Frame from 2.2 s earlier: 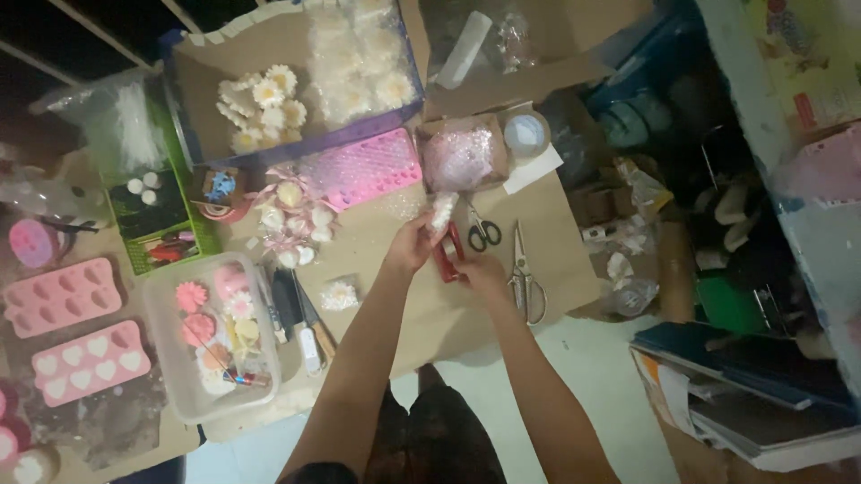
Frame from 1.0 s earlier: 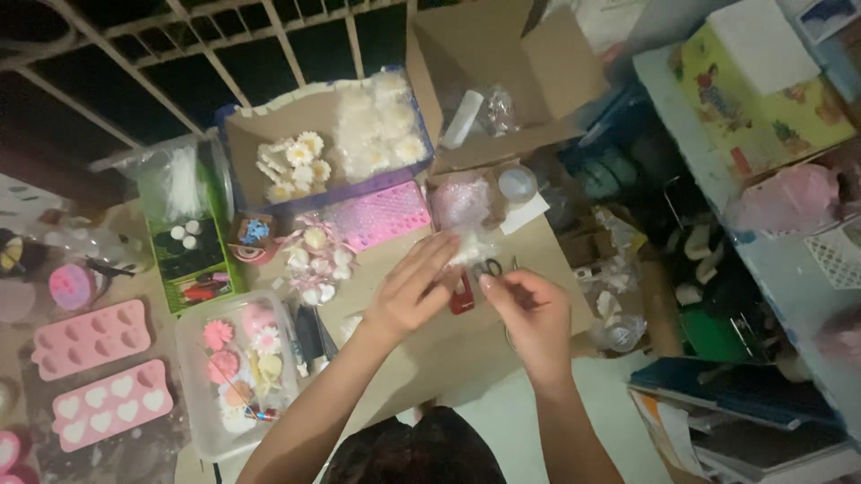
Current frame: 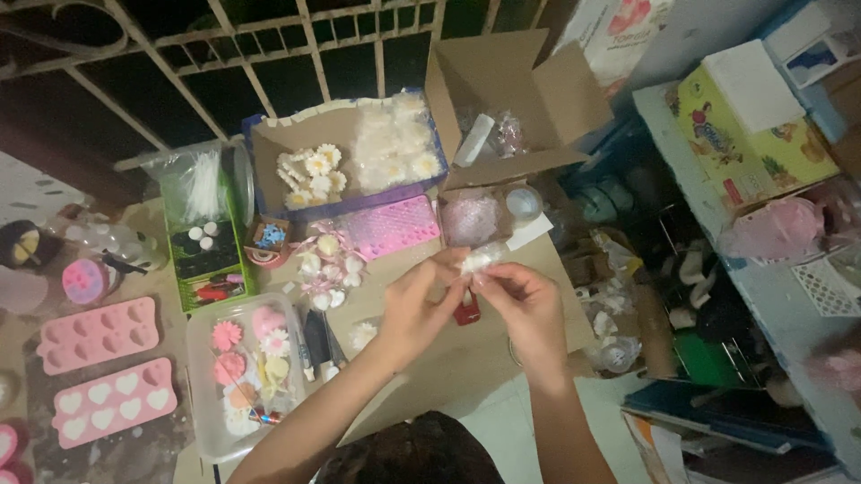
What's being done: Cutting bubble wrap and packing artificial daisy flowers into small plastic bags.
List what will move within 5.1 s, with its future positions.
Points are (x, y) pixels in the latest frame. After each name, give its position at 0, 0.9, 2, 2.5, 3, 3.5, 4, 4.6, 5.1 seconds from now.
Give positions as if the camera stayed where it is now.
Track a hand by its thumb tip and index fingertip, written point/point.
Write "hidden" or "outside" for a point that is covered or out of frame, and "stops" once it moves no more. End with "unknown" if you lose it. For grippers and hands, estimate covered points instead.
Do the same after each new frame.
bubble-wrapped white daisy: (482, 258) (388, 294) hidden (376, 310) stops
white daisy with yellow center: hidden hidden hidden (342, 218) (339, 193) (373, 276) (381, 289) (412, 295) (427, 306)
clear bubble wrap piece: hidden hidden (378, 310) (309, 295) (307, 254) (359, 291) (380, 316) (408, 299) (424, 291)
left hand: (463, 281)/(450, 276) (385, 317)/(385, 301) (357, 289)/(361, 282) (287, 284)/(288, 277) (291, 251)/(298, 233) (342, 258)/(369, 250) (369, 279)/(375, 271) (406, 299)/(412, 280) (401, 313)/(413, 288)
right hand: (482, 281)/(478, 273) (427, 303)/(427, 291) (385, 239)/(383, 240) (340, 215)/(351, 214) (354, 186)/(355, 184) (384, 264)/(384, 257) (388, 280)/(396, 270) (420, 326)/(416, 318) (436, 300)/(454, 272)

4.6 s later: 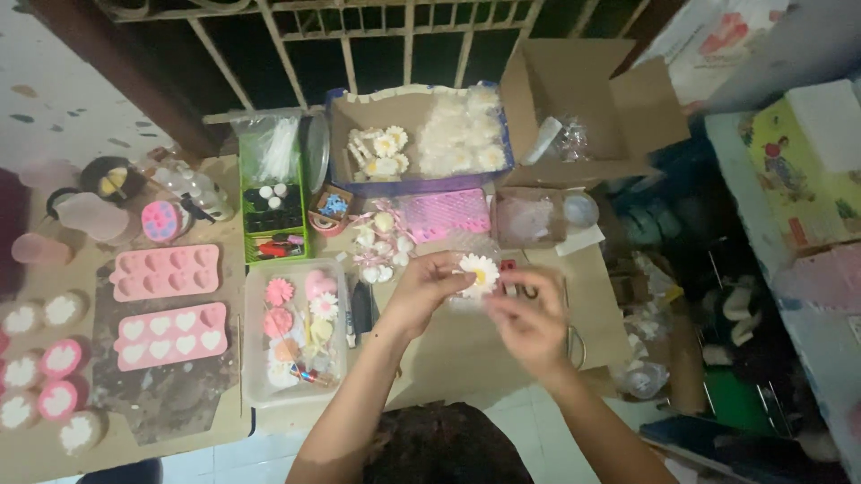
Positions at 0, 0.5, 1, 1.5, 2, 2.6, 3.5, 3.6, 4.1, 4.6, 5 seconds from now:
white daisy with yellow center: (476, 277) (492, 290) (483, 307) (483, 310) (490, 313) (520, 267) (522, 260) (533, 256) (539, 246) (518, 255) (527, 338)
clear bubble wrap piece: (475, 280) (491, 275) (485, 298) (483, 310) (490, 313) (520, 267) (522, 260) (533, 256) (539, 246) (518, 255) (527, 338)
left hand: (470, 280)/(478, 264) (467, 292)/(480, 270) (484, 305)/(481, 296) (477, 301)/(492, 285) (480, 316)/(488, 294) (521, 277)/(513, 256) (525, 275)/(520, 246) (536, 272)/(532, 241) (543, 267)/(538, 233) (513, 255)/(502, 237) (514, 327)/(534, 324)
right hand: (486, 306)/(486, 298) (503, 285)/(525, 261) (504, 270)/(513, 242) (503, 325)/(497, 323) (501, 334)/(494, 325) (514, 309)/(513, 316) (537, 324)/(532, 325) (560, 305)/(557, 306) (558, 263)/(557, 271) (532, 279)/(531, 274) (551, 336)/(562, 335)

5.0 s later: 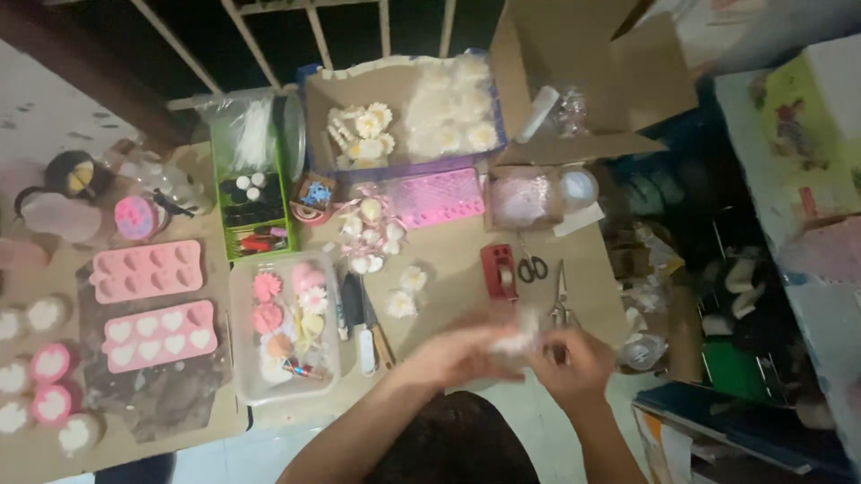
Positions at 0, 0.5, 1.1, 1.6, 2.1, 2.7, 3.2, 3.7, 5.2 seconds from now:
white daisy with yellow center: (513, 337) (408, 289) hidden hidden hidden (365, 278) stops
clear bubble wrap piece: (513, 337) (408, 289) hidden hidden hidden (365, 278) stops
white daisy with yellow center: hidden hidden hidden hidden hidden (373, 177) (373, 158) (371, 108) (458, 268)
clear bubble wrap piece: hidden hidden (443, 205) (438, 210) (361, 240) (316, 229) (328, 230) (322, 208) (444, 307)
left hand: (497, 332)/(518, 325) (408, 308)/(394, 298) (390, 271)/(390, 263) (421, 229)/(420, 218) (356, 249)/(368, 250) (307, 231)/(313, 211) (310, 229)/(317, 216) (304, 207)/(305, 183) (457, 282)/(450, 281)
right hand: (536, 336)/(548, 335) (483, 291)/(485, 283) (430, 224)/(433, 210) (448, 218)/(452, 214) (399, 164)/(399, 163) (381, 176)/(393, 176) (363, 169)/(385, 145) (374, 121)/(389, 108) (469, 247)/(470, 239)

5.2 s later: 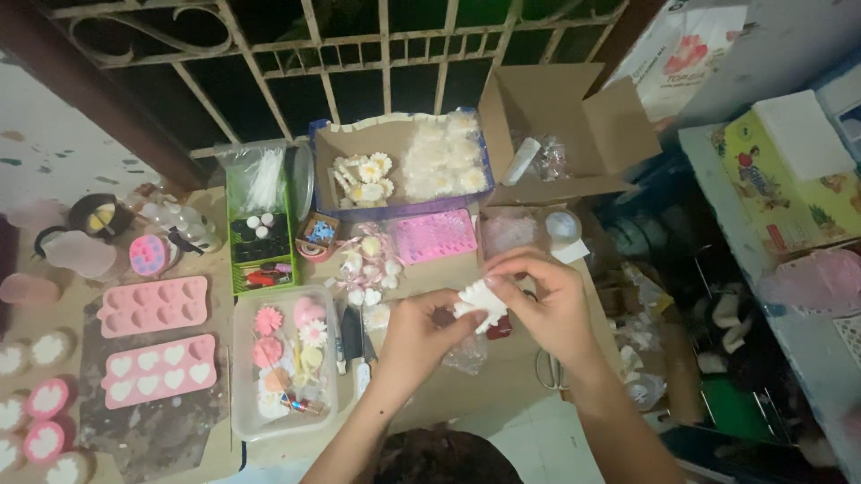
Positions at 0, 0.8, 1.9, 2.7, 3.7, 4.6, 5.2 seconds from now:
white daisy with yellow center: (480, 304) (495, 322) (502, 313) (496, 311) (497, 310) (516, 356) (476, 357)
clear bubble wrap piece: (467, 342) (472, 356) (487, 336) (488, 341) (496, 307) (519, 339) (476, 349)
left hand: (480, 318)/(471, 317) (485, 329)/(495, 318) (469, 330)/(502, 272) (489, 311)/(465, 255) (487, 317)/(459, 257) (496, 362)/(480, 290) (472, 345)/(471, 312)
right hand: (492, 284)/(492, 276) (510, 349)/(496, 320) (515, 319)/(520, 293) (508, 312)/(528, 293) (506, 336)/(510, 327) (527, 344)/(547, 303) (495, 347)/(499, 339)

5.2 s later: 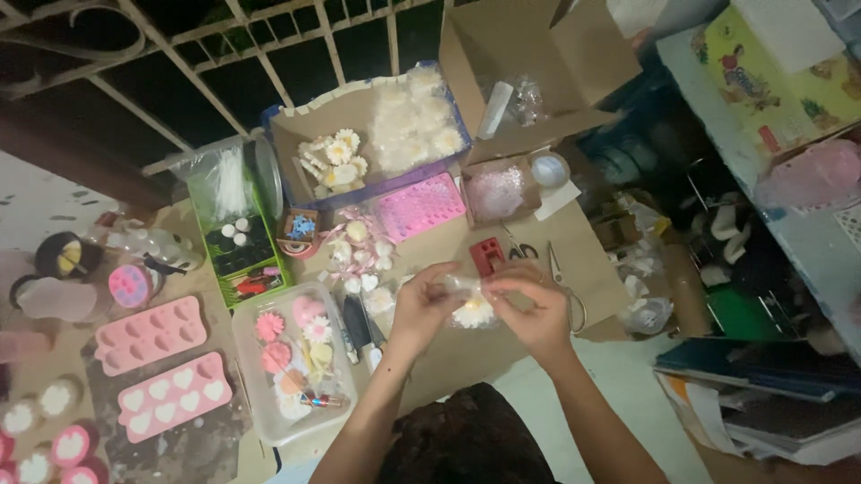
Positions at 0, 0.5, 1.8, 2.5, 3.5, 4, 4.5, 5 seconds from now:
white daisy with yellow center: (472, 308) (479, 292) (494, 232) (516, 227) (536, 243) (462, 306) (419, 287) (414, 288)
clear bubble wrap piece: (471, 300) (479, 292) (494, 232) (516, 227) (536, 243) (462, 306) (419, 287) (414, 288)
left hand: (466, 297)/(459, 265) (459, 277)/(471, 269) (491, 238)/(474, 221) (516, 246)/(508, 210) (536, 251)/(525, 218) (464, 301)/(456, 293) (416, 298)/(412, 271) (423, 268)/(417, 257)
right hand: (488, 294)/(491, 285) (495, 318)/(488, 304) (527, 291)/(517, 281) (548, 270)/(547, 278) (545, 270)/(549, 264) (496, 305)/(497, 295) (443, 220)/(443, 217) (436, 209)/(435, 202)

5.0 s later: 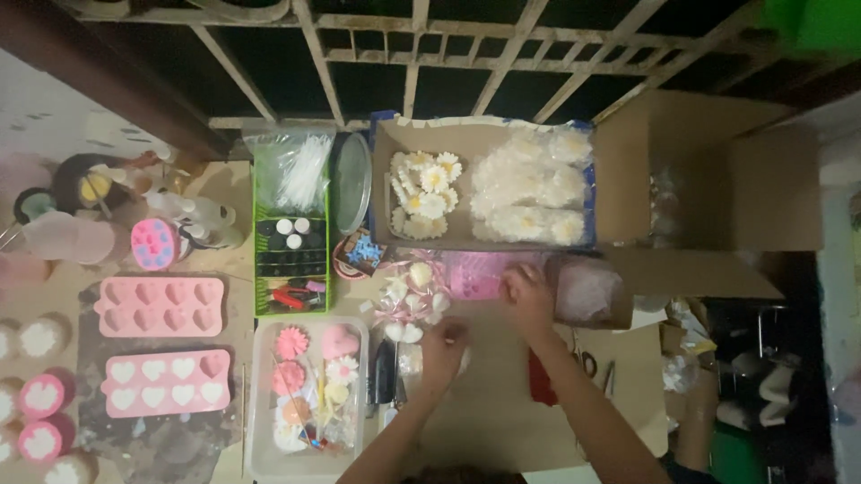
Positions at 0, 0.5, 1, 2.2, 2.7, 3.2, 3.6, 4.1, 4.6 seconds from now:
white daisy with yellow center: hidden hidden (428, 208) (536, 414) (550, 463) (545, 440) (540, 403) (559, 449) (549, 441)
clear bubble wrap piece: (495, 274) (451, 317) (397, 300) (502, 419) (527, 408) (534, 441) (535, 420) (557, 416) (555, 414)
left hand: (467, 337)/(464, 322) (450, 318)/(454, 292) (381, 312)/(385, 274) (506, 374)/(526, 364) (523, 387)/(538, 373) (541, 445)/(561, 399) (537, 411)/(547, 364) (544, 448)/(568, 401) (560, 447)/(569, 423)
right hand: (506, 283)/(506, 275) (474, 312)/(469, 300) (435, 199)/(450, 174) (533, 442)/(563, 421) (541, 482)/(617, 483) (545, 470)/(596, 444) outside (574, 459)/(585, 459) (564, 423)/(605, 390)

